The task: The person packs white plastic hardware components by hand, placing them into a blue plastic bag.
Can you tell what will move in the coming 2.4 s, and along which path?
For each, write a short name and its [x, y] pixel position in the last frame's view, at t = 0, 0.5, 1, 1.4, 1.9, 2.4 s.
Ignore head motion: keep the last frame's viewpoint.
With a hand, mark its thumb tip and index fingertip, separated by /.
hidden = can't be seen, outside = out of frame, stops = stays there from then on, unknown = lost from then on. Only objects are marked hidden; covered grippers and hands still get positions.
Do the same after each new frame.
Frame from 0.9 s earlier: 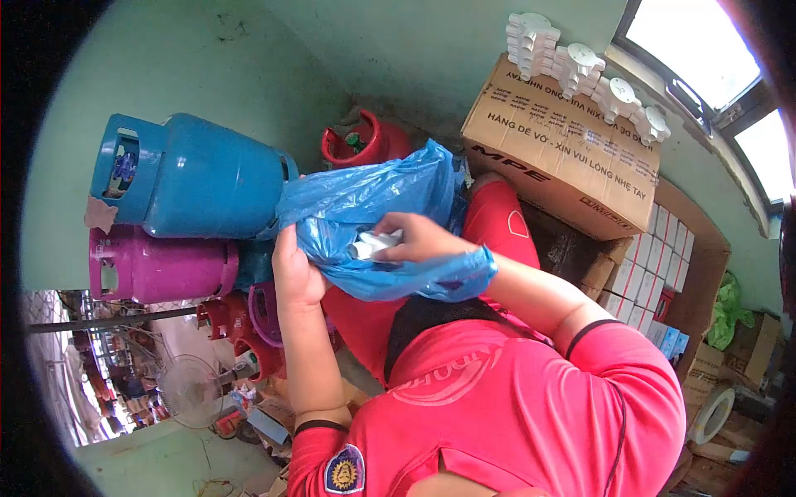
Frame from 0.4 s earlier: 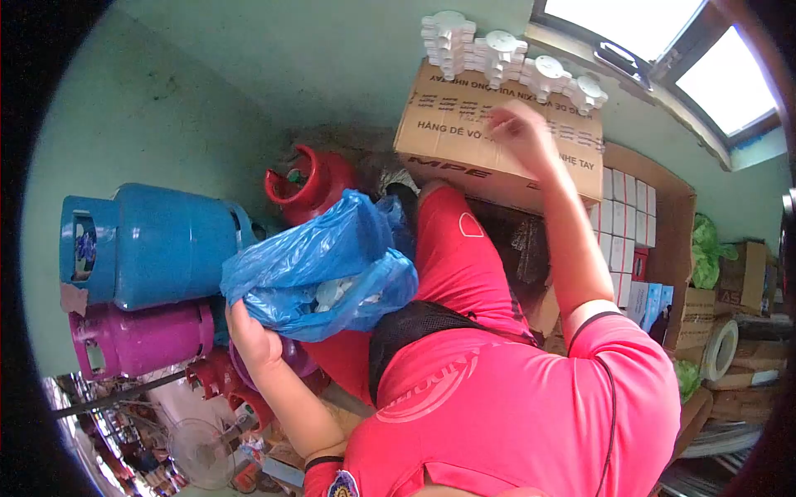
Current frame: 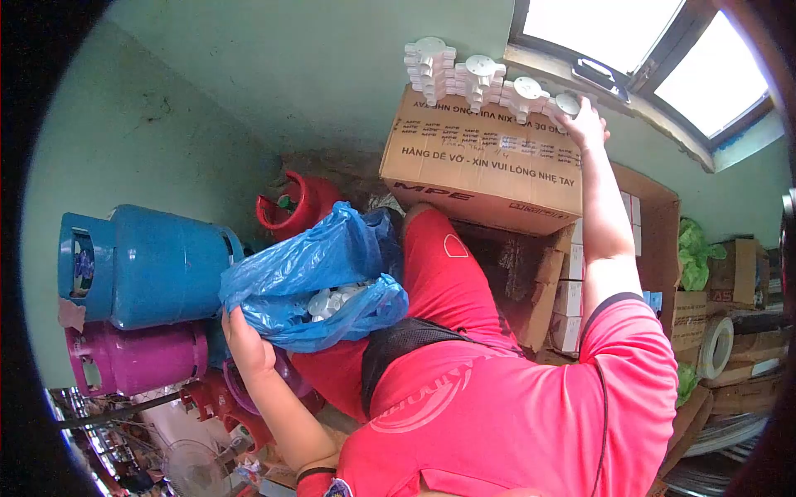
blue plastic bag: [313, 278] [316, 286] [308, 287] [324, 292] [316, 290] [311, 291]
white round plastic junction box: [567, 104] [596, 100] [335, 306] hidden hidden hidden
white round plastic junction box: [527, 88] [527, 88] [527, 88] [520, 86] [481, 87] [320, 308]
left hand: [229, 299]/[239, 281] [240, 298]/[250, 279] [245, 293]/[256, 274] [247, 307]/[256, 288] [249, 299]/[255, 281] [242, 306]/[250, 286]
right hand: [557, 118]/[580, 97] [582, 101]/[604, 89] [345, 311]/[328, 291] [504, 94]/[528, 70] [476, 97]/[487, 70] [413, 142]/[418, 121]

